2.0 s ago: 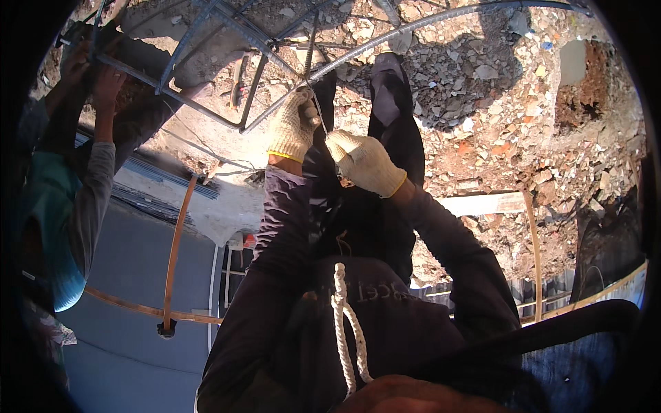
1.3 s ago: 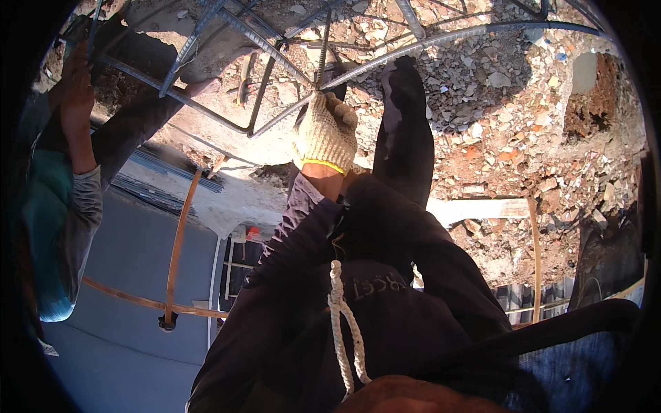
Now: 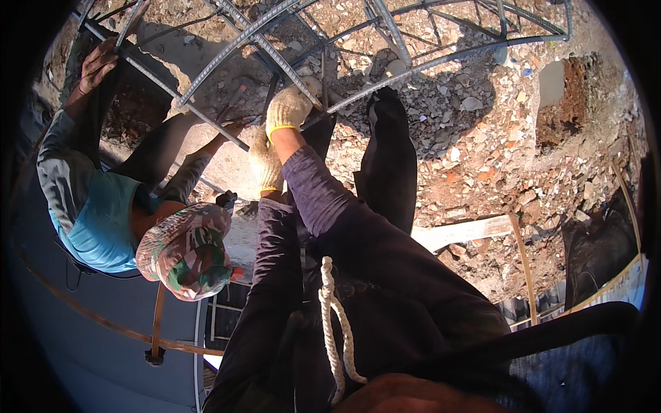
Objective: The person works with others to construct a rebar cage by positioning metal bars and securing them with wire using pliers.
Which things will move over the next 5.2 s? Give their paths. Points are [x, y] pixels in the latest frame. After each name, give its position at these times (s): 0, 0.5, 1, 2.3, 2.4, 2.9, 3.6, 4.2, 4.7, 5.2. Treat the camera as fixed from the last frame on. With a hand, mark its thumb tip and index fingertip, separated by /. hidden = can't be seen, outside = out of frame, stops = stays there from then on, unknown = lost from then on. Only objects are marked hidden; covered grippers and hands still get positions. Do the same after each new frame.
thin tie wire: hidden hidden [335, 98] [332, 112] [333, 115] [330, 117] [336, 121] [337, 112] [325, 111] [326, 119]
left hand: [271, 125]/[269, 118] [314, 103]/[311, 97] [319, 108]/[322, 100] [333, 128]/[339, 130] [331, 131]/[336, 131] [339, 130]/[336, 128] [351, 151]/[349, 145] [328, 116]/[338, 118] [327, 115]/[340, 123] [318, 120]/[327, 115]
right hand: [287, 95]/[298, 84] [270, 88]/[285, 79] [359, 107]/[353, 89] [337, 108]/[348, 107] [335, 110]/[347, 111] [333, 126]/[327, 122] [349, 126]/[347, 122] [356, 116]/[353, 113] [313, 162]/[306, 150] [340, 152]/[333, 136]

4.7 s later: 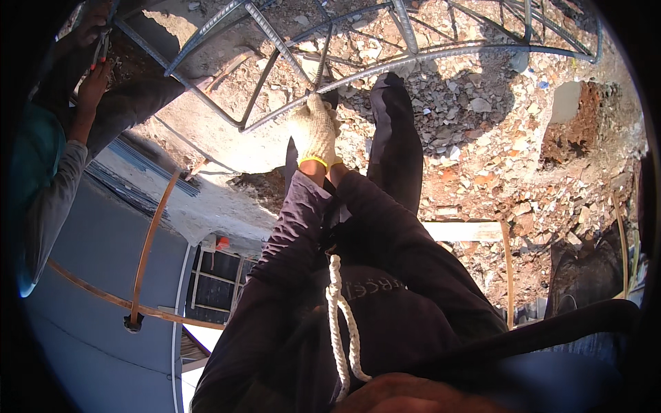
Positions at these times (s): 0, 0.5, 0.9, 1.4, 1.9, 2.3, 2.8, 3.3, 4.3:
red-headed pincer pliers: hidden hidden hidden hidden [277, 384] [456, 290] [398, 297] [357, 183] [341, 146]
left hand: [315, 97]/[329, 106] [307, 102]/[316, 97] [329, 96]/[335, 95] [288, 82]/[298, 79] unknown
right hand: [298, 144]/[291, 131] [327, 137]/[322, 119] [329, 203]/[319, 184] outside [322, 399]/[330, 380] [464, 320]/[462, 306] [379, 301]/[384, 278] [356, 234]/[351, 217] [335, 174]/[346, 166]

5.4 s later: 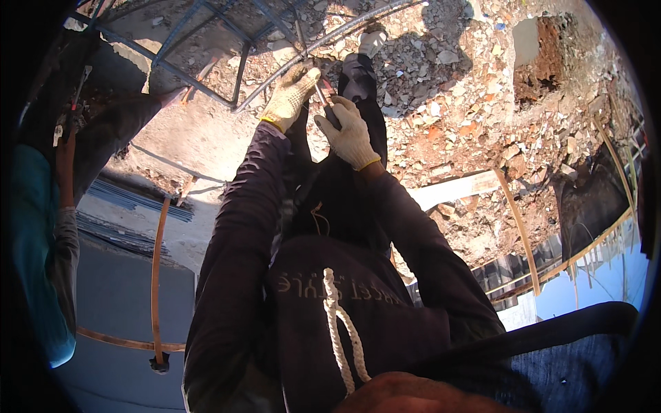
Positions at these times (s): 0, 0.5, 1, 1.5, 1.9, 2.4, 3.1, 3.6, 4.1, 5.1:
red-headed pincer pliers: [324, 101] [328, 95] [317, 91] [343, 81] [354, 68] [357, 55] [345, 81] [323, 95] [301, 95] [284, 94]
left hand: [313, 73]/[315, 68] [315, 74]/[316, 69] [322, 86]/[329, 88] [353, 70]/[360, 79] [353, 52]/[363, 52] [353, 44]/[362, 38] [361, 69]/[362, 73] [337, 80]/[340, 87] [315, 97]/[305, 101] [289, 102]/[267, 100]
right hand: [318, 120]/[329, 110] [328, 116]/[344, 106] [333, 123]/[313, 130] [368, 115]/[360, 114] [394, 87]/[393, 62] [401, 67]/[390, 40] [369, 117]/[369, 102] [330, 138]/[316, 138] [284, 133]/[271, 132] [252, 133]/[237, 122]

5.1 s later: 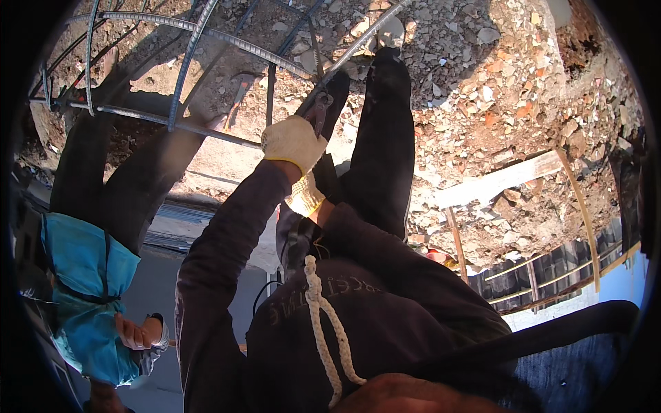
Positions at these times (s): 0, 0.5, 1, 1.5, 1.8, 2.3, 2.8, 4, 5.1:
red-headed pincer pliers: [316, 124] [309, 118] [299, 119] [336, 140] [353, 128] [356, 121] [364, 122] [368, 96] [376, 112]
thin tie wire: [320, 88] [314, 82] [303, 84] [317, 88] [321, 89] [328, 85] stops
left hand: [321, 137]/[298, 138] [315, 139]/[293, 136] [310, 137]/[285, 132] [351, 119]/[359, 129] [359, 102]/[361, 116] [377, 108]/[378, 116] [378, 108]/[375, 111] [383, 78]/[372, 89] [378, 123]/[391, 115]
right hand: [294, 166]/[276, 158] [280, 160]/[265, 156] [279, 147]/[260, 144] [353, 171]/[348, 186] [370, 174]/[378, 157] [390, 167]/[375, 173] [395, 163]/[382, 168] [410, 139]/[410, 123] [412, 156]/[406, 156]

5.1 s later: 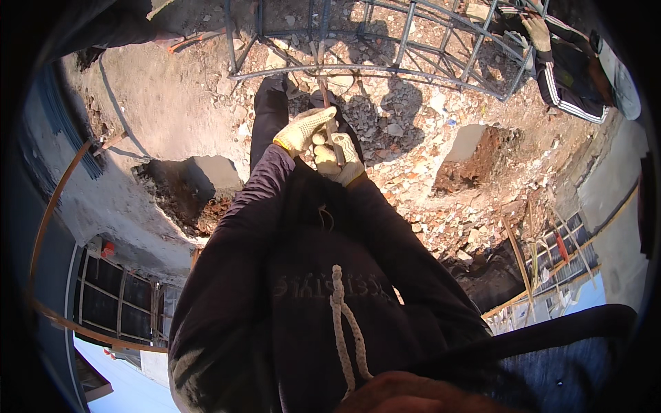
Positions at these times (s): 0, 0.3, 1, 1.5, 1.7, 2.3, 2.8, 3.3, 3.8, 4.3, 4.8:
red-headed pincer pliers: [327, 108] [336, 103] [327, 111] [325, 109] [326, 111] [328, 112] [328, 113] [329, 101] [323, 112] [324, 128] [346, 128]
left hand: [332, 112]/[335, 115] [354, 100]/[348, 102] [342, 99]/[336, 109] [339, 95]/[335, 108] [337, 96]/[336, 106] [336, 95]/[339, 101] [340, 94]/[339, 104] [337, 88]/[331, 96] [338, 98]/[339, 106] [339, 103]/[341, 111] [359, 117]/[353, 123]
right hand: [324, 152]/[317, 151] [349, 130]/[346, 131] [349, 125]/[340, 121] [342, 126]/[335, 120] [340, 127]/[333, 122] [332, 127]/[329, 130] [321, 137]/[321, 146] [342, 138]/[342, 128] [329, 144]/[322, 146] [338, 150]/[324, 160] [347, 152]/[339, 153]

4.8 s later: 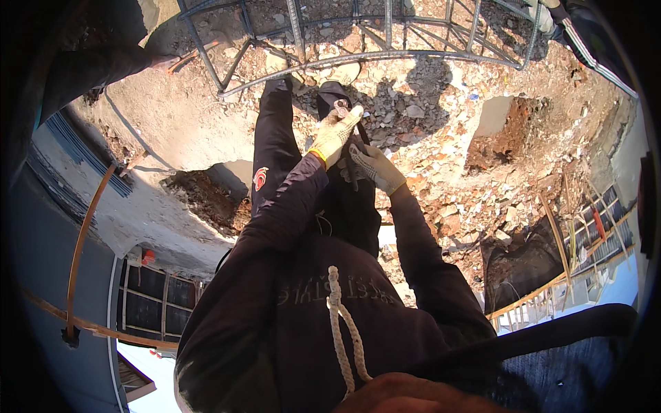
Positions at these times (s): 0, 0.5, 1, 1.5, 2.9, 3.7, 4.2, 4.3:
red-headed pincer pliers: [347, 124] [358, 120] [347, 118] [283, 92] [331, 80] [339, 66] [353, 166] [352, 172]
left hand: [358, 111]/[354, 118] [344, 115]/[347, 118] [337, 112]/[341, 107] [328, 99]/[330, 90] [322, 105]/[327, 100] [305, 117]/[314, 112] [315, 126]/[323, 127] [321, 123]/[327, 124]
right hand: [351, 150]/[345, 151] [360, 147]/[353, 137] [364, 143]/[363, 124] [313, 98]/[296, 77] [347, 73]/[341, 65] [355, 61]/[351, 53] [367, 195]/[370, 169] [370, 199]/[370, 176]

